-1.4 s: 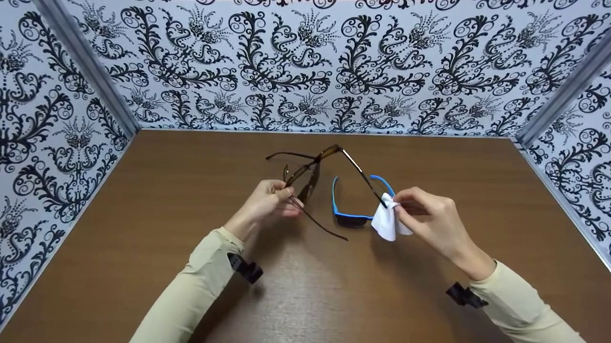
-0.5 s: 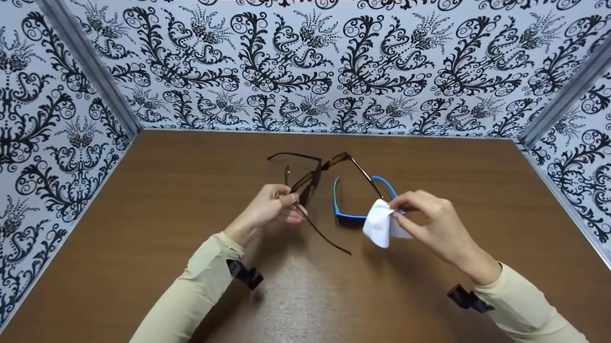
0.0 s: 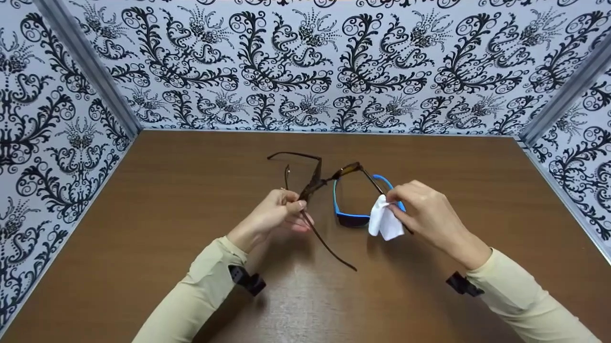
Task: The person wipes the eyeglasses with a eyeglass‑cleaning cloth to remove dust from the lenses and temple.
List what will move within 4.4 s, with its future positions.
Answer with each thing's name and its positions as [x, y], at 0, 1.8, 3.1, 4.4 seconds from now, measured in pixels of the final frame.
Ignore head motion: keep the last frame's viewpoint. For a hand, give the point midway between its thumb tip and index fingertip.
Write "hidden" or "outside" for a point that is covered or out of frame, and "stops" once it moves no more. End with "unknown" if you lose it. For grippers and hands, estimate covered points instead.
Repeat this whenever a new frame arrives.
brown glasses with amber lenses: [327, 181] [315, 162] [335, 175] [330, 171]
white cleaning cloth: [384, 219] hidden [343, 239] [349, 244]
left hand: [308, 209] [293, 194] [318, 202] [313, 203]

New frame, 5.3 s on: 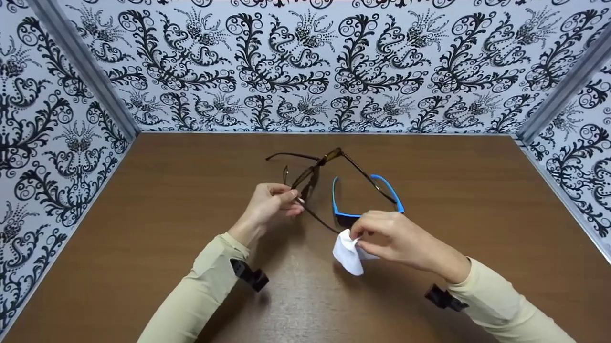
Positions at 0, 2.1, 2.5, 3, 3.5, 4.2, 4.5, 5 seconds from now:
brown glasses with amber lenses: [318, 165] [319, 167] [302, 166] [288, 163] [269, 157] [220, 153] [229, 162] [230, 184]
white cleaning cloth: [349, 252] hidden [369, 227] [379, 218] [390, 214] [393, 218] stops
left hand: [300, 197] [299, 199] [281, 197] [266, 192] [241, 186] [198, 182] [198, 186] unknown

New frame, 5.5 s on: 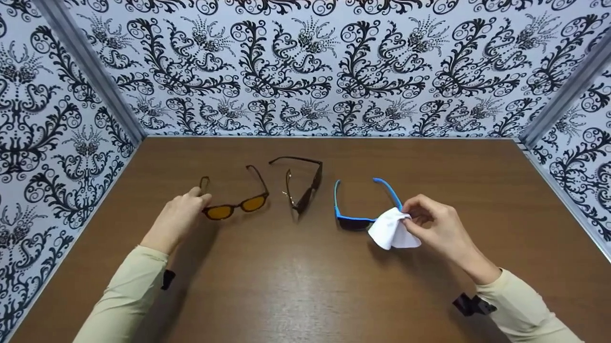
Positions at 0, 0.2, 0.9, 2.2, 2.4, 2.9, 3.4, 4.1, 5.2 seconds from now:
dark sunglasses with black lenses: [312, 189] [312, 189] [312, 189] [315, 184] [314, 181] [340, 173] [360, 175] [356, 175] [352, 186]
white cleaning cloth: [391, 230] [391, 229] [387, 230] [377, 221] [376, 220] [364, 207] [368, 193] [352, 186] [355, 210]
left hand: [205, 211] [205, 209] [278, 204] [289, 200] [289, 197] [313, 196] [335, 208] [334, 212] [332, 221]
right hand: [405, 220] [405, 220] [400, 220] [389, 210] [388, 209] [372, 196] [366, 179] [351, 191] [355, 213]

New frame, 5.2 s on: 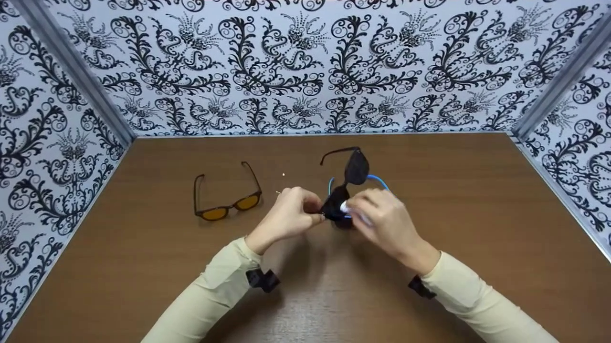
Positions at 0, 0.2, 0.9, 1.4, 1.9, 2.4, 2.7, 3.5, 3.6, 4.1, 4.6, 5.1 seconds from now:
dark sunglasses with black lenses: [346, 185] [354, 189] [354, 193] [353, 192] [351, 191] [361, 199] [354, 197] [361, 218] [361, 219] [355, 213] [356, 213] [357, 219]
white cleaning cloth: [349, 209] [358, 201] [362, 203] [358, 214] [346, 224] [339, 225] [347, 226] [398, 198] [395, 198] [382, 212] [376, 212] [386, 197]
right hand: [349, 211] [353, 202] [358, 204] [354, 214] [348, 222] [342, 224] [350, 227] [392, 194] [389, 195] [377, 209] [373, 207] [379, 195]

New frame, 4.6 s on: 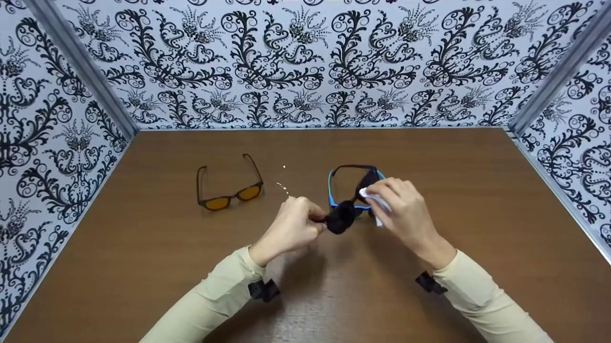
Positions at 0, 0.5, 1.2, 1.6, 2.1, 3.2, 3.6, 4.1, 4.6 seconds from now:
white cleaning cloth: [373, 200] [383, 186] [380, 184] [369, 201] [374, 202] [373, 211] [383, 203] [376, 206] [365, 213]
right hand: [371, 196] [376, 184] [373, 183] [364, 196] [369, 196] [367, 206] [376, 196] [369, 199] [358, 204]

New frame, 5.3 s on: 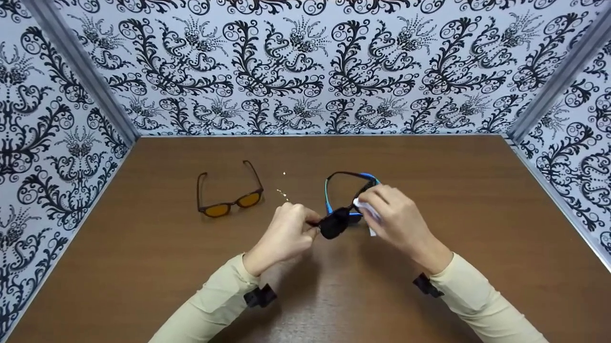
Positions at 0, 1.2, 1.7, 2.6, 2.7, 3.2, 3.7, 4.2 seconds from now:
dark sunglasses with black lenses: [350, 208] [340, 180] [345, 176] [355, 190] [355, 192] [354, 199] [355, 204] [348, 206]
white cleaning cloth: [368, 211] [367, 217] [359, 220] [345, 211] [341, 212] [324, 216] [339, 210] [326, 225]
left hand: [321, 232] [319, 212] [322, 210] [328, 224] [328, 227] [336, 238] [330, 242] [325, 241]
right hand: [364, 204] [361, 213] [356, 207] [346, 204] unknown

